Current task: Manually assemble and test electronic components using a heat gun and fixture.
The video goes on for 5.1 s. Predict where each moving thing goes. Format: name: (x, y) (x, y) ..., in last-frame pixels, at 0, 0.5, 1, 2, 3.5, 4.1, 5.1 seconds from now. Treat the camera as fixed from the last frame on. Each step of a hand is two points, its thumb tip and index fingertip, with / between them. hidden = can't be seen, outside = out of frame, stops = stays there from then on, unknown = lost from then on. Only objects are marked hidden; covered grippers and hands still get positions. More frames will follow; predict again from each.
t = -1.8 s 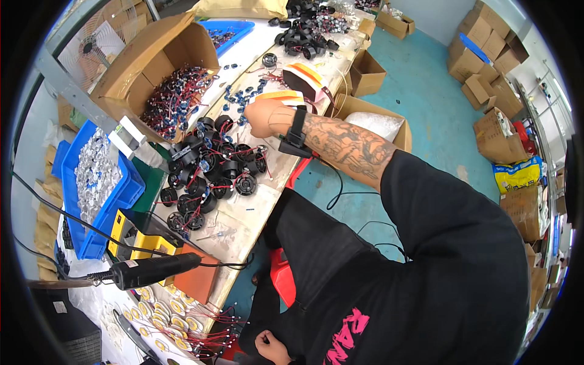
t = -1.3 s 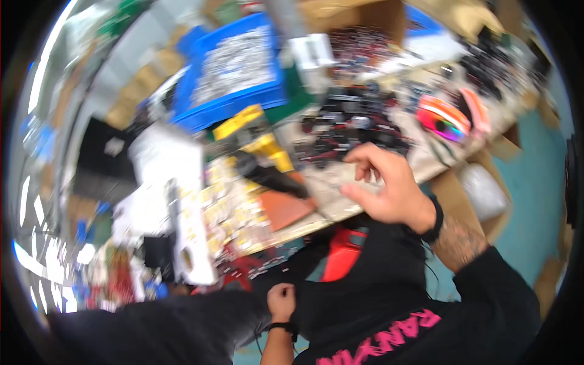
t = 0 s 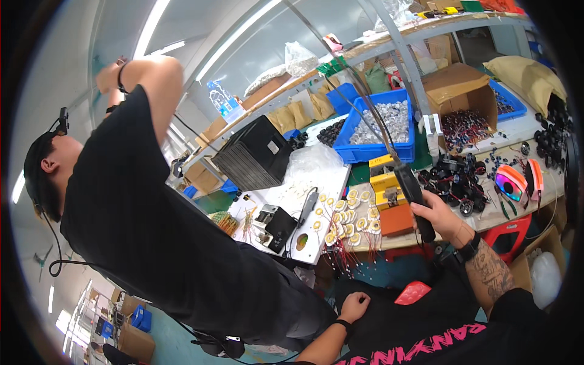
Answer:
black electric screwdriver: (413, 196) (424, 197) (422, 196) (422, 187) (434, 187) (393, 184) (389, 168)
white and yellow wired LED ring module: (317, 225) (317, 225) (317, 225) (317, 225) (317, 225) (311, 227) (390, 213)
left hand: (370, 298)/(368, 297) (373, 286)/(373, 283) (283, 295)/(235, 202) (320, 257)/(244, 213) (325, 230)/(316, 228) (318, 233)/(313, 232) (400, 231)/(399, 219)
right hand: (413, 202)/(409, 202) (424, 192)/(417, 207) (422, 196)/(416, 202) (422, 199)/(416, 189) (432, 197)/(431, 189) (392, 189)/(390, 185) (398, 172)/(390, 175)

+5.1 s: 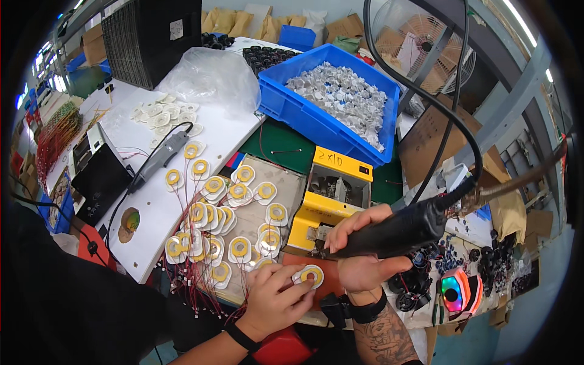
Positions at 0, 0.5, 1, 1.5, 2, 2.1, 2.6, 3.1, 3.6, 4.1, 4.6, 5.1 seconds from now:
black electric screwdriver: (392, 233) (391, 247) (403, 247) (414, 166) (418, 201) (397, 216) (385, 233) (393, 243) (392, 252) (422, 168) (393, 219) (382, 224)
right hand: (417, 271)/(360, 222) (410, 281)/(355, 238) (428, 283)/(369, 236) (450, 178)/(400, 154) (464, 228)/(391, 188) (434, 251)/(366, 205) (408, 268)/(351, 222) (426, 281)/(360, 232) (427, 287)/(361, 243) (461, 196)/(410, 159) (430, 256)/(362, 210) (413, 253)/(351, 216)

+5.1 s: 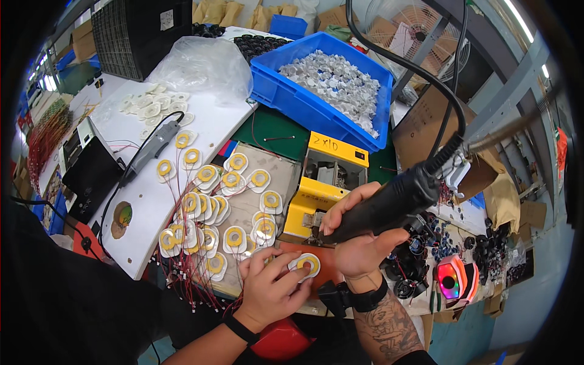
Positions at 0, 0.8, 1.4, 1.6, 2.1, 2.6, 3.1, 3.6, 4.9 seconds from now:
black electric screwdriver: (383, 208) (387, 234) (412, 220) (382, 208) (380, 255) (371, 255) (363, 256) (441, 270) (420, 241)
white and yellow wired LED ring module: (307, 265) (307, 264) (309, 263) (308, 265) (306, 266) (303, 267) (302, 269) (316, 268) (263, 260)
left hand: (305, 282)/(309, 271) (306, 281)/(310, 270) (306, 282)/(310, 271) (306, 282)/(310, 271) (307, 281)/(301, 260) (307, 282)/(301, 260) (307, 283)/(301, 261) (316, 286)/(304, 265) (167, 177)/(157, 170)
right hand: (417, 237)/(350, 201) (420, 267)/(355, 225) (452, 267)/(378, 205) (418, 246)/(353, 200) (413, 296)/(343, 242) unknown

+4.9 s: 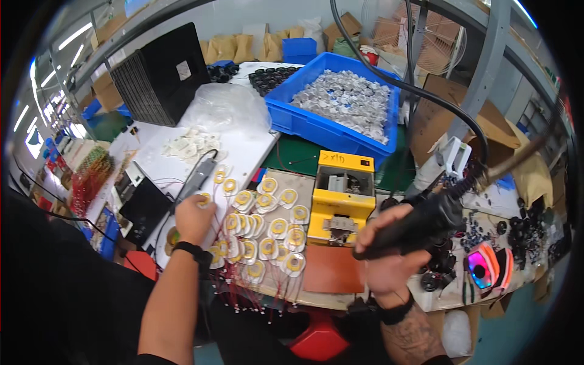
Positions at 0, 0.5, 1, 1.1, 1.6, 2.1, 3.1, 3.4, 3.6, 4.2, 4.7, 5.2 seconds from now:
black electric screwdriver: (412, 228) (381, 211) (398, 214) (402, 215) (397, 233) (396, 237) (387, 211) (392, 245) (389, 249) (386, 261) (389, 261) (390, 255)
white and yellow wired LED ring module: (204, 199) (196, 180) (209, 186) (265, 232) (341, 275) stops
left hand: (213, 205)/(204, 200) (197, 190)/(195, 187) (213, 206)/(210, 192) (266, 259)/(259, 236) (344, 294)/(346, 278) (344, 294)/(345, 279) (340, 295)/(339, 280) (344, 294)/(337, 276) (344, 293)/(337, 266) (338, 290)/(342, 273) (342, 291)/(343, 273) (346, 294)/(341, 271)
right hand: (432, 260)/(385, 220) (398, 232)/(361, 206) (426, 237)/(376, 211) (438, 239)/(381, 210) (426, 256)/(371, 229) (418, 260)/(370, 235) (416, 233)/(366, 208) (423, 272)/(366, 241) (414, 278)/(362, 247) (412, 288)/(361, 254) (412, 291)/(365, 255) (411, 283)/(366, 251)

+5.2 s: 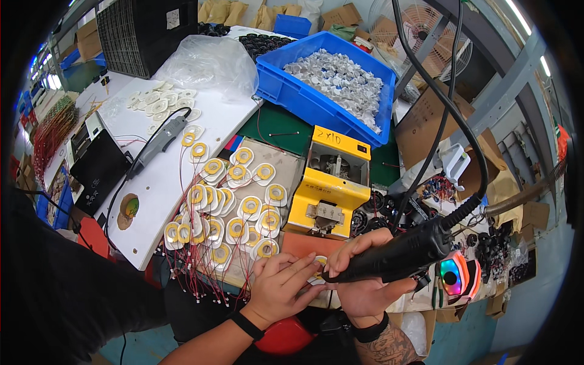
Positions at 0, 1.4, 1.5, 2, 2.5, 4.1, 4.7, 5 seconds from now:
black electric screwdriver: (391, 255) (431, 287) (430, 291) (412, 331) (427, 286) (405, 281) (412, 275) (408, 265)
white and yellow wired LED ring module: (318, 268) (264, 249) (265, 260) stops
white and yellow wired LED ring module: (199, 151) (199, 151) (199, 151) (199, 151) (199, 151) (199, 151) (199, 151) (178, 134)
left hand: (319, 289)/(316, 263) (277, 242)/(271, 225) (271, 250)/(267, 232) (69, 251)/(72, 253) (124, 147)/(128, 154) (212, 155)/(203, 155) (207, 151)/(199, 148) (196, 137)/(190, 135)
right hand: (418, 289)/(358, 247) (458, 315)/(406, 281) (457, 317)/(408, 281) (434, 335)/(413, 304) (449, 313)/(390, 273) (412, 302)/(384, 269) (408, 293)/(381, 262) (399, 289)/(377, 263)

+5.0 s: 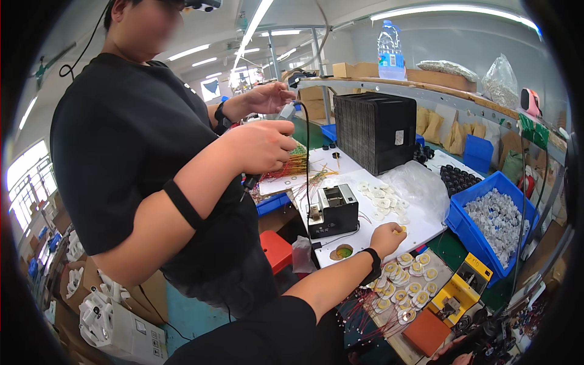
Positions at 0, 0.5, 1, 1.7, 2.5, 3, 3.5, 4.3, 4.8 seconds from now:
black electric screwdriver: (474, 345) (475, 338) (457, 356) (483, 290) (478, 305) (475, 308) (466, 309) (468, 313) (470, 313)
white and yellow wired LED ring module: (402, 229) (395, 218) (405, 211) (423, 326) stops
left hand: (405, 234)/(400, 232) (403, 220)/(400, 220) (409, 206)/(412, 204) (416, 342)/(422, 332) (417, 340)/(424, 331) stops
right hand: (462, 355)/(460, 341) (467, 349)/(457, 338) (465, 356)/(467, 338) (494, 302)/(476, 283) (493, 321)/(473, 297) (488, 322)/(468, 302) (477, 323)/(459, 306) (480, 333)/(460, 307) (487, 331)/(464, 305)

